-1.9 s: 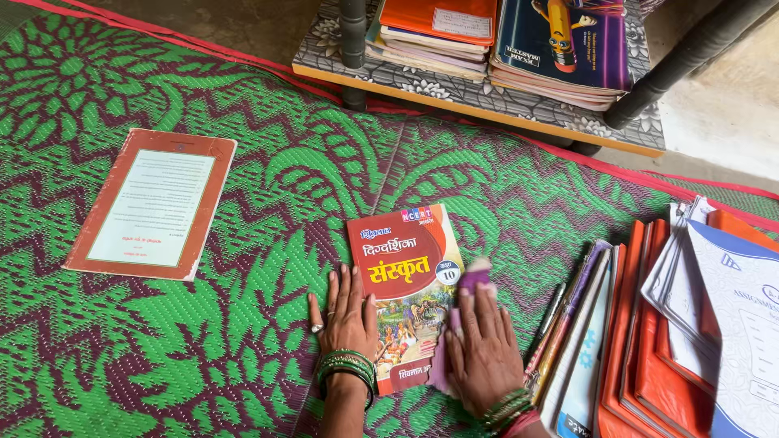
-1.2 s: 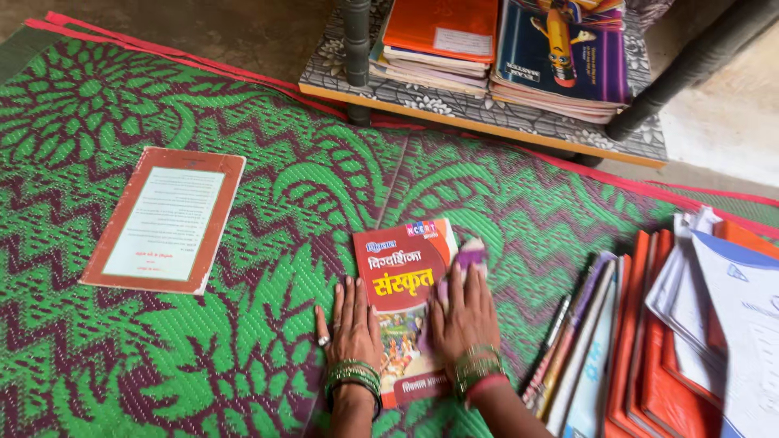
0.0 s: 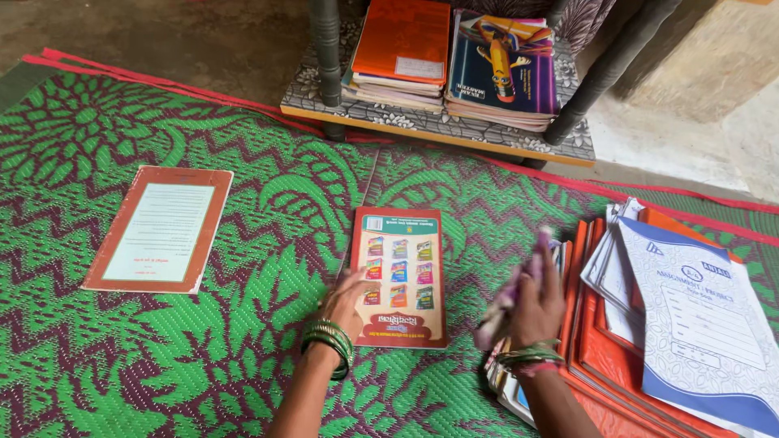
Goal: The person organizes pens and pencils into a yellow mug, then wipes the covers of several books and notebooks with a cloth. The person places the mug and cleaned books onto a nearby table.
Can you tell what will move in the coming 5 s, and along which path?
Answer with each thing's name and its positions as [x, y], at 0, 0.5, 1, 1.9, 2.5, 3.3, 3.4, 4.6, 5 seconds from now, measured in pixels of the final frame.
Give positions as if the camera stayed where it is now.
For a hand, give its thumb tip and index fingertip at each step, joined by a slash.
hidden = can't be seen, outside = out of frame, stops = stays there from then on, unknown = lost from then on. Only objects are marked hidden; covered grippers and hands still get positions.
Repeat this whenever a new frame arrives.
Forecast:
red Sanskrit textbook: [398, 277] [391, 280] [395, 277] [395, 276] [393, 273] [428, 286] [442, 292] [372, 331] [395, 332]
purple and white cloth: [516, 292] [400, 226] [371, 234] [360, 245] [387, 304] [500, 327] [528, 264] [411, 280] [311, 342]
left hand: [350, 307]/[376, 284] [356, 302]/[347, 271] [367, 301]/[333, 268] [366, 302]/[336, 268] [345, 288]/[340, 264] [421, 245]/[422, 218] [427, 264]/[431, 242] [323, 338]/[320, 311] [328, 334]/[327, 312]
right hand: [525, 279]/[545, 243] [394, 248]/[402, 219] [372, 270]/[364, 242] [359, 276]/[349, 249] [380, 343]/[369, 307] [505, 328]/[493, 297] [540, 303]/[543, 256] [413, 312]/[392, 284] [366, 360]/[335, 334]

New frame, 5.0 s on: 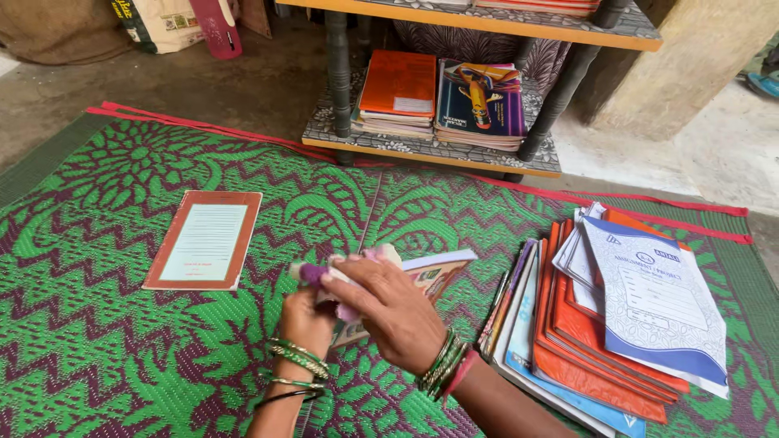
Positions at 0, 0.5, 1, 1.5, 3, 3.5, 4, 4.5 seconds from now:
red Sanskrit textbook: [402, 292] [390, 272] [415, 240] [680, 82] outside outside outside hidden
purple and white cloth: [341, 275] [480, 259] [526, 190] [617, 252] outside outside outside outside
left hand: [349, 292]/[348, 276] [325, 289]/[328, 269] [363, 217]/[357, 199] [467, 141]/[466, 56] outside outside outside unknown
right hand: [380, 294]/[358, 264] [467, 237]/[471, 217] [515, 191]/[508, 157] [631, 134]/[587, 105] outside outside outside outside

